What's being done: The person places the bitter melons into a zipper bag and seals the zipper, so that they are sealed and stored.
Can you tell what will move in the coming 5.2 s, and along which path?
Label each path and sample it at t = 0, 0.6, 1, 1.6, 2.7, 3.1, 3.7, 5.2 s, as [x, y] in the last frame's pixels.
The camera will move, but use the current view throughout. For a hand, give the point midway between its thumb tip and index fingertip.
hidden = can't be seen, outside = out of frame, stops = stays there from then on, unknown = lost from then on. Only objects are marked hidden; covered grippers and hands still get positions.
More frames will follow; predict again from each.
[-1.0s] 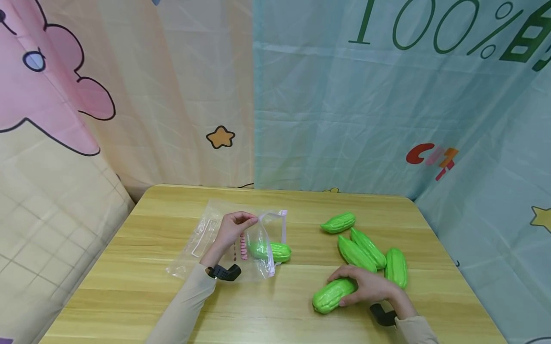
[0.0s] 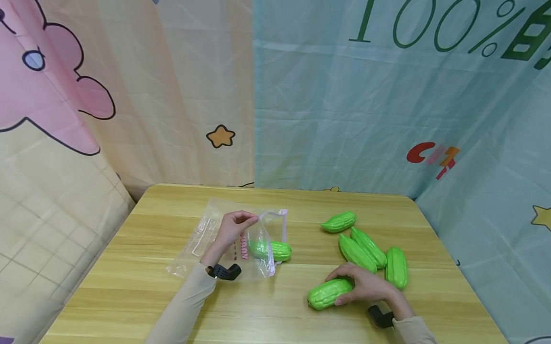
green bitter melon: [331, 293] [329, 291] [327, 288] [325, 283] [321, 274] [319, 272] [317, 270] [315, 257]
right hand: [329, 293] [327, 291] [326, 288] [325, 283] [321, 274] [320, 272] [321, 271] [324, 258]

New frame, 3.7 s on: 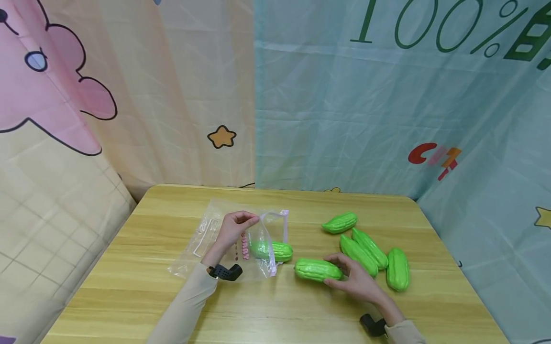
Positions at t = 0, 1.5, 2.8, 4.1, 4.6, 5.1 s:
green bitter melon: [271, 251] [271, 251] [271, 251] [264, 249] [260, 249] [256, 248]
green bitter melon: [319, 270] [317, 257] [315, 255] [305, 255] [300, 254] [295, 254]
right hand: [323, 272] [325, 259] [328, 259] [321, 260] [316, 259] [313, 258]

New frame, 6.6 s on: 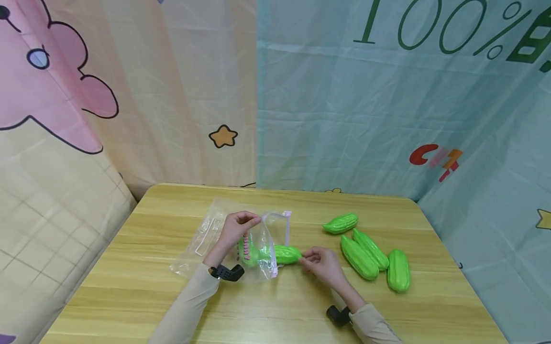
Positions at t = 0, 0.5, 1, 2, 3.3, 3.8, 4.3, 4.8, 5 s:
right hand: [299, 261] [298, 265] [298, 264] [294, 263] [312, 252] [333, 243] [350, 244] [358, 250] [360, 253]

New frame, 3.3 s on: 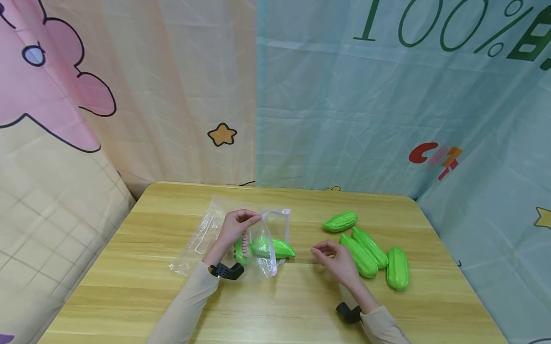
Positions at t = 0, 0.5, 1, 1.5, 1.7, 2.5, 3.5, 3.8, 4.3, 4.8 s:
right hand: [312, 251] [333, 242] [350, 242] [358, 249] [360, 251] [358, 256] [357, 257] stops

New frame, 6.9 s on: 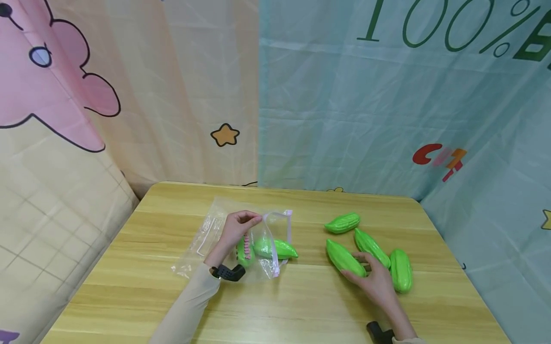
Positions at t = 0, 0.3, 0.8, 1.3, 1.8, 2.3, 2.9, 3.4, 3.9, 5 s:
green bitter melon: [345, 260] [343, 258] [340, 255] [336, 255] [331, 257] [329, 256] [326, 256] [324, 255] [321, 255] [316, 254]
right hand: [347, 264] [345, 262] [343, 260] [340, 259] [337, 262] [335, 261] [334, 260] [333, 257] [331, 258] [326, 258]

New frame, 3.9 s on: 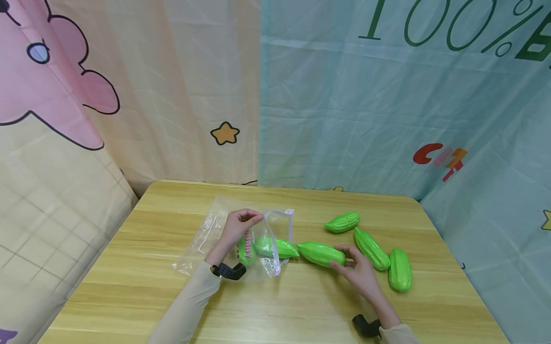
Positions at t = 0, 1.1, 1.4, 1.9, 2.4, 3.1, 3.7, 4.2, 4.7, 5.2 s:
green bitter melon: [275, 248] [274, 249] [272, 249] [268, 247] [266, 245] [264, 244] stops
green bitter melon: [321, 254] [316, 253] [314, 254] [308, 255] [306, 256] [301, 256] [298, 256] [295, 256] [293, 256] [291, 254]
right hand: [332, 257] [327, 257] [326, 257] [321, 258] [320, 259] [315, 260] [312, 260] [308, 261] stops

